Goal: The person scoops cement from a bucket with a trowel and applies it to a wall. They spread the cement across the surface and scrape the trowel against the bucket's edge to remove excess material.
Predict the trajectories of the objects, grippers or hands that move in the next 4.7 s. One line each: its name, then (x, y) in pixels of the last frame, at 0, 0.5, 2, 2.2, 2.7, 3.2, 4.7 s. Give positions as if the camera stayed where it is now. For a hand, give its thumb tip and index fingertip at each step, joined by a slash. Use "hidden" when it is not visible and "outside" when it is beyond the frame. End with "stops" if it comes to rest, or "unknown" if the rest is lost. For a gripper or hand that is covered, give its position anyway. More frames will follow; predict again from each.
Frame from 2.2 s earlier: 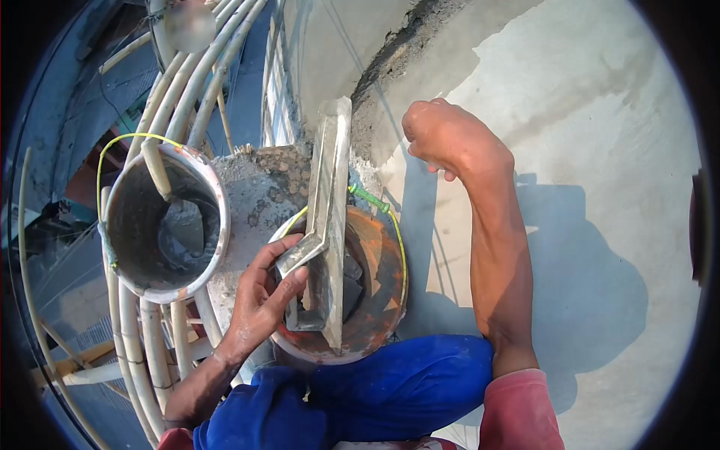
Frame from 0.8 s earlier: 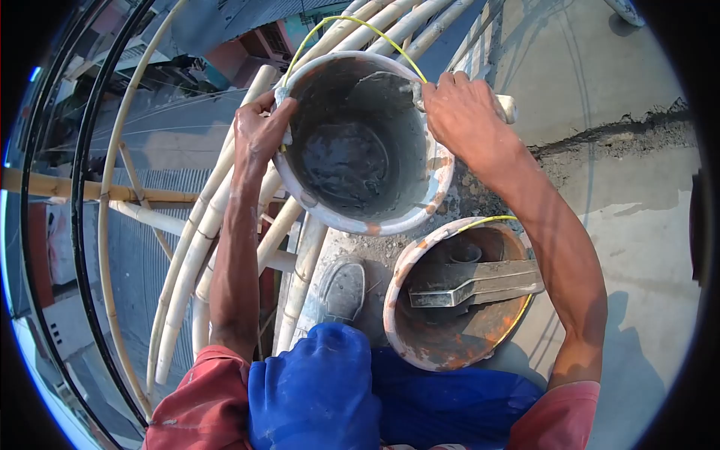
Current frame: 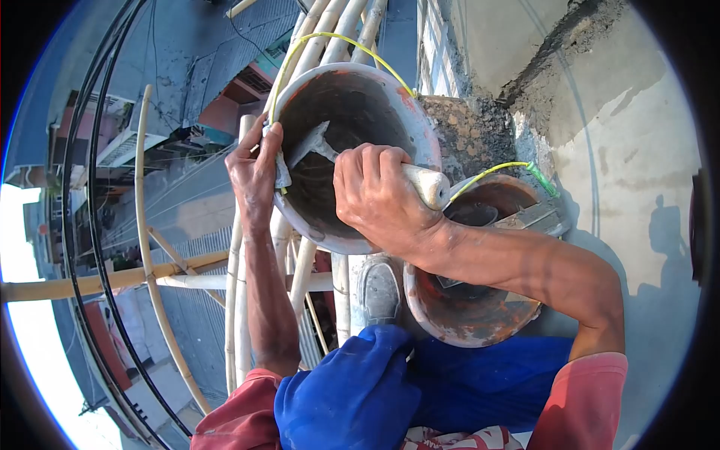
white cement bucket with yellow handle: (351, 157) (334, 173) (299, 170) (297, 176) (324, 177) (318, 181) (315, 179)
trowel with wooden handle: (354, 165) (337, 149) (340, 148) (316, 139) (343, 189) (350, 177) (389, 143)
left hand: (275, 129)/(267, 116) (268, 142)/(257, 125) (245, 123)/(242, 113) (255, 119)/(253, 106) (304, 117)/(299, 100) (306, 117)/(299, 99) (305, 105)/(299, 95)
right hand: (375, 171)/(377, 157) (341, 168)/(346, 158) (351, 153)/(350, 139) (325, 153)/(323, 140) (355, 195)/(355, 186) (360, 183)/(356, 179) (410, 151)/(405, 143)

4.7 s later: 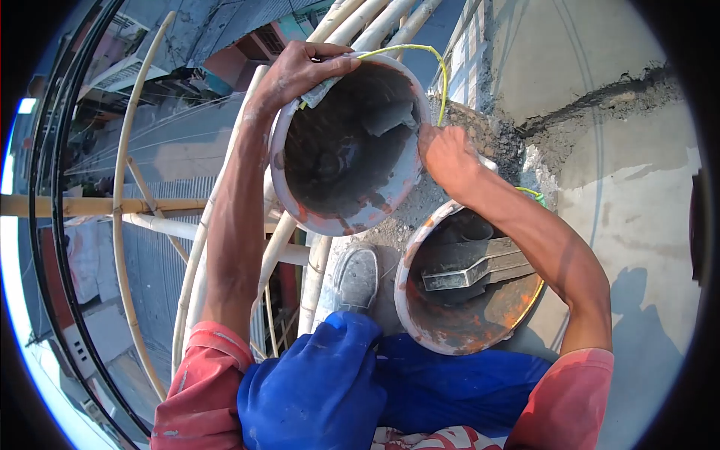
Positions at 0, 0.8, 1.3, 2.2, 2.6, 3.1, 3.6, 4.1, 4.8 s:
white cement bucket with yellow handle: (350, 143) (352, 145) (360, 145) (366, 142) (357, 144) (355, 143) (357, 142) (352, 139) (351, 140)
trowel with wooden handle: (422, 133) (386, 125) (383, 136) (376, 129) (379, 117) (360, 131) (369, 148) (376, 143) (357, 147)
right hand: (434, 147)/(432, 139) (401, 163)/(390, 146) (385, 180)/(379, 161) (375, 151)/(377, 153) (379, 143)/(380, 138) (367, 168)/(363, 156) (381, 177)/(375, 166) (394, 176)/(386, 164) (374, 170)/(371, 166)

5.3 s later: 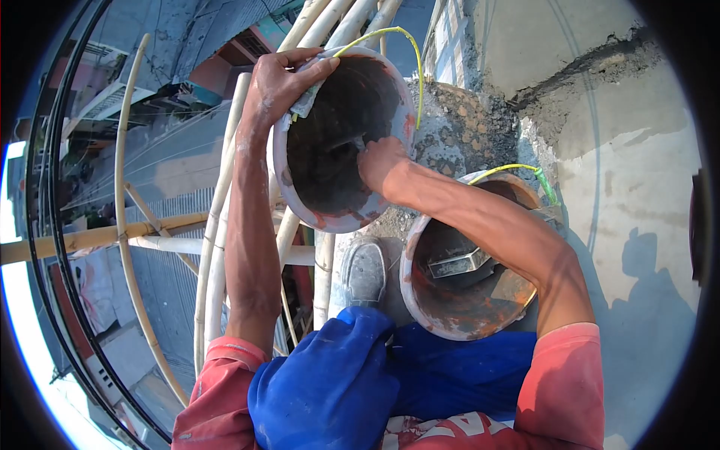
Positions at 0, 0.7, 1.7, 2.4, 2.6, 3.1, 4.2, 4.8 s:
trowel with wooden handle: (360, 146) (365, 160) (358, 160) (362, 148) (366, 160) (394, 129) (613, 187) hidden
left hand: (337, 65)/(320, 57) (342, 68)/(325, 59) (332, 60)/(316, 57) (330, 63)/(308, 63) (334, 64)/(308, 61) (313, 86)/(291, 69) unknown
right hand: (380, 175)/(373, 166) (361, 169)/(359, 167) (367, 182)/(369, 166) (377, 153)/(378, 137) (378, 162)/(375, 144) (414, 139)/(414, 122) (643, 278)/(638, 255) unknown

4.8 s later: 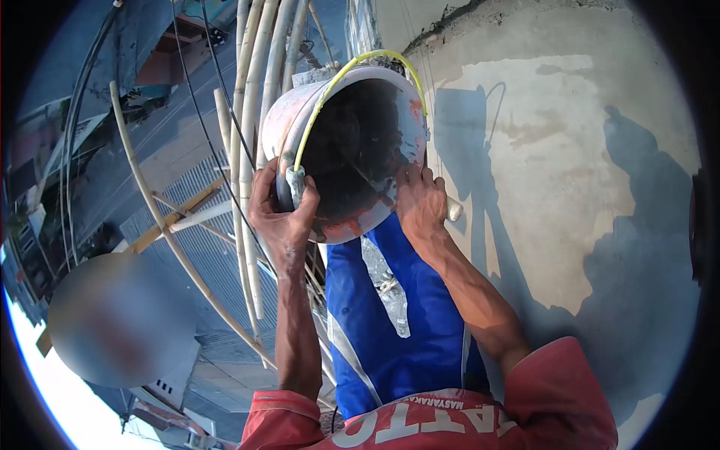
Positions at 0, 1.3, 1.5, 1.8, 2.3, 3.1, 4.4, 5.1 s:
white cement bucket with yellow handle: (345, 152) (329, 134) (332, 128) (333, 141) (332, 150) (325, 145) (323, 146) (327, 132)
trowel with wooden handle: (388, 186) (415, 157) (432, 117) (425, 99) (426, 102) (436, 109) (422, 98) (454, 120)
left hand: (307, 178)/(280, 159) (300, 161)/(281, 149) (298, 158)/(274, 145) (299, 173)/(275, 159) (304, 178)/(285, 166) (304, 174)/(287, 163) (303, 172)/(283, 161) (300, 150)/(285, 140)
right hand: (400, 192)/(403, 177) (412, 185)/(420, 179) (421, 144)/(425, 146) (414, 116)/(415, 120) (419, 105)/(416, 114) (424, 116)/(425, 126) (416, 91)/(415, 101) (447, 144)/(441, 146)

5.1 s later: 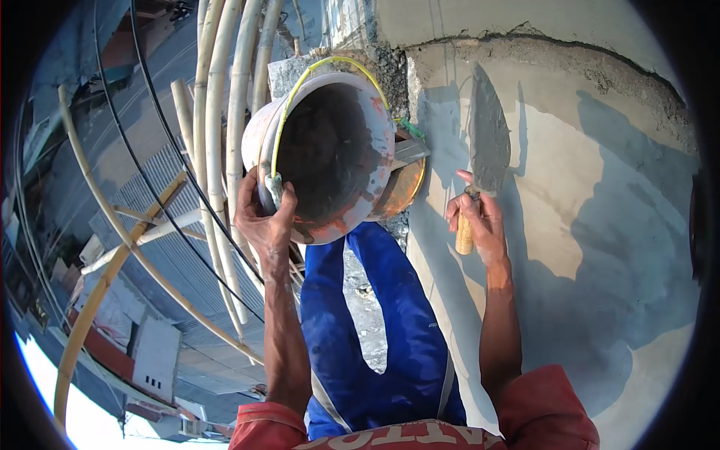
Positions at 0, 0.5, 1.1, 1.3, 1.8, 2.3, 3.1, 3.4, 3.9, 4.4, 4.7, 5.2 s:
white cement bucket with yellow handle: (321, 157) (354, 160) (356, 166) (357, 168) (336, 147) (317, 145) (315, 161) (318, 159) (327, 165) (326, 171) (340, 168) (383, 180)
trowel with wooden handle: (484, 157) (389, 160) (357, 187) (358, 202) (348, 192) (443, 110) (454, 113) (461, 102) (450, 103) (504, 124) (479, 178) (360, 204)
left hand: (287, 185)/(264, 168) (319, 190)/(297, 157) (328, 202)/(304, 170) (332, 206)/(311, 170) (280, 185)/(254, 156) (265, 182)/(238, 159) (279, 198)/(255, 173) (281, 193)/(257, 168) (291, 201)/(269, 175) (293, 207)/(271, 181) (292, 198)/(270, 167) (333, 212)/(314, 168)
right hand: (474, 190)/(463, 184) (397, 169)/(401, 150) (377, 200)/(380, 182) (371, 208)/(370, 194) (383, 224)/(386, 203) (424, 129)/(421, 135) (441, 121)/(439, 130) (451, 102)/(448, 111) (433, 106)/(435, 116) (488, 126)/(485, 141) (476, 230)/(481, 221) (375, 220)/(373, 202)

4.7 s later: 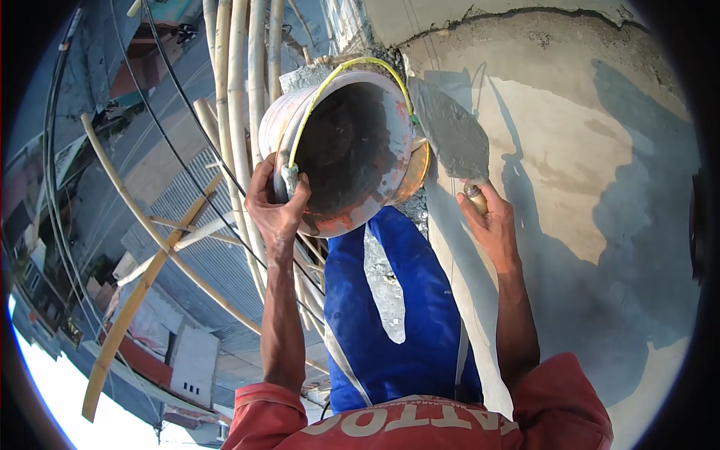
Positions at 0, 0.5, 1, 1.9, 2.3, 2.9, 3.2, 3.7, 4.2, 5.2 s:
white cement bucket with yellow handle: (338, 151) (367, 154) (349, 144) (332, 163) (335, 161) (352, 156) (359, 166) (336, 149) (325, 160) (315, 173)
trowel with wooden handle: (458, 146) (363, 183) (397, 175) (451, 114) (482, 120) (377, 174) (352, 186) (411, 153) (454, 90) (480, 90)
left hand: (302, 177)/(284, 156) (330, 180)/(313, 150) (309, 173)/(283, 150) (303, 193)/(284, 172) (306, 189)/(289, 169) (316, 178)/(298, 153) (330, 193)/(313, 159) (299, 176)/(277, 158) (284, 192)/(264, 176) (287, 202)/(270, 182)
right hand: (461, 191)/(467, 185) (378, 195)/(375, 180) (416, 205)/(423, 191) (449, 117)/(446, 133) (468, 125)/(464, 141) (385, 177)/(383, 164) (374, 191)/(370, 180) (419, 188)/(426, 178) (442, 93)/(439, 99) (470, 89)/(468, 99)

